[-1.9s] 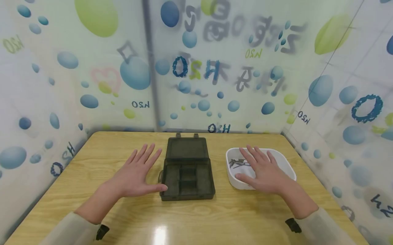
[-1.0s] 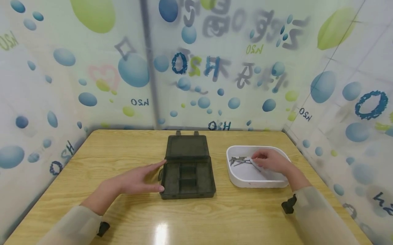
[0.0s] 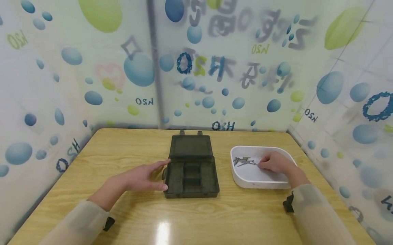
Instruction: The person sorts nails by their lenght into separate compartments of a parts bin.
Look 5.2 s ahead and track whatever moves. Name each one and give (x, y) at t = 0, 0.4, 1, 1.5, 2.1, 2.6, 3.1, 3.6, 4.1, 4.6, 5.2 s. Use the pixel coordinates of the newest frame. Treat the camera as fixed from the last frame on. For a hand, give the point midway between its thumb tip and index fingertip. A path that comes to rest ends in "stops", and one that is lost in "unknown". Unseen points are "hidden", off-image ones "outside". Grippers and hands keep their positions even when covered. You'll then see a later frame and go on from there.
long metal nail: (257, 165) (256, 158) (238, 150) (206, 155) (183, 165) (178, 172) (169, 177) stops
right hand: (257, 168) (256, 162) (235, 151) (202, 155) (179, 165) (173, 172) (174, 169) (213, 153) (241, 157) (248, 164) (245, 166)

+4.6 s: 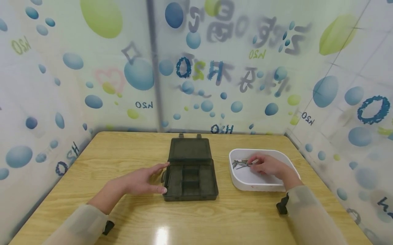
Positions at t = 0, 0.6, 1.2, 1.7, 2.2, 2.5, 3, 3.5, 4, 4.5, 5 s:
long metal nail: (243, 167) (243, 167) (244, 167) (244, 164) (236, 155) (224, 148) (201, 155) (185, 170) (178, 176) (170, 181) (170, 181)
right hand: (246, 167) (244, 168) (245, 169) (246, 165) (238, 157) (224, 155) (199, 163) (182, 171) (174, 175) (206, 156) (244, 159)

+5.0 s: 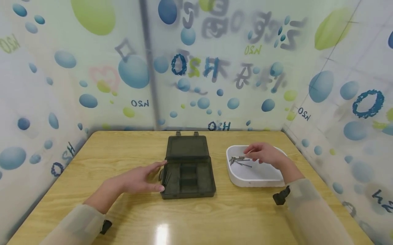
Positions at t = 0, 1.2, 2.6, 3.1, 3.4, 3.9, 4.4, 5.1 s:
long metal nail: (245, 164) (242, 165) (240, 155) (229, 151) (221, 151) (205, 156) (193, 155) (180, 167)
right hand: (241, 155) (243, 167) (239, 158) (226, 155) (218, 156) (203, 158) (190, 159) (176, 166)

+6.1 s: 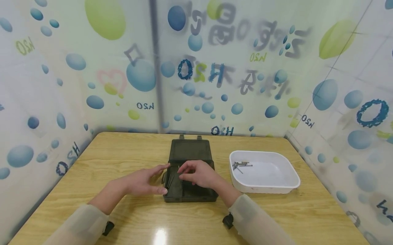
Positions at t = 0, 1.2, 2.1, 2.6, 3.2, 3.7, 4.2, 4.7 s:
long metal nail: (179, 174) (168, 181) stops
long metal nail: (246, 165) (246, 165) (246, 165) (245, 168) (244, 170) (245, 170) (247, 164) (240, 158)
right hand: (176, 175) (239, 161) (246, 169) (246, 171) (246, 172) (247, 172) (247, 168) (238, 162)

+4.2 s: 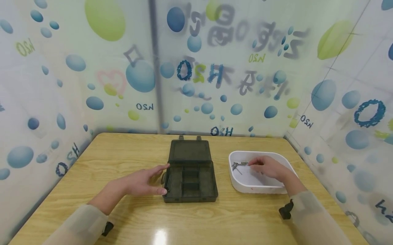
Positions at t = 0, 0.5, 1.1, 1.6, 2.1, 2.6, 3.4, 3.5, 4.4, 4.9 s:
long metal nail: (246, 164) (239, 158) (222, 155) (200, 162) (186, 171) (179, 178) (172, 184) stops
right hand: (246, 168) (237, 162) (218, 158) (197, 161) (183, 171) (176, 176) (191, 168) (202, 164) (237, 169) (235, 170)

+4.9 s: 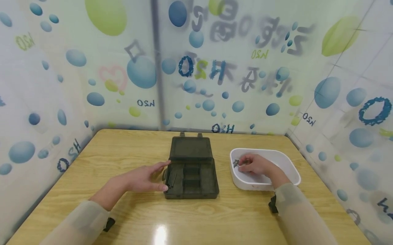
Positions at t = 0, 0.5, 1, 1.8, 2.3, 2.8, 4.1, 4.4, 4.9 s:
long metal nail: (239, 167) (241, 166) (240, 166) (241, 162) (236, 158) (220, 157) (183, 173) (182, 174) (177, 183)
right hand: (236, 168) (237, 167) (237, 168) (240, 164) (234, 159) (217, 158) (179, 171) (178, 171) (181, 169)

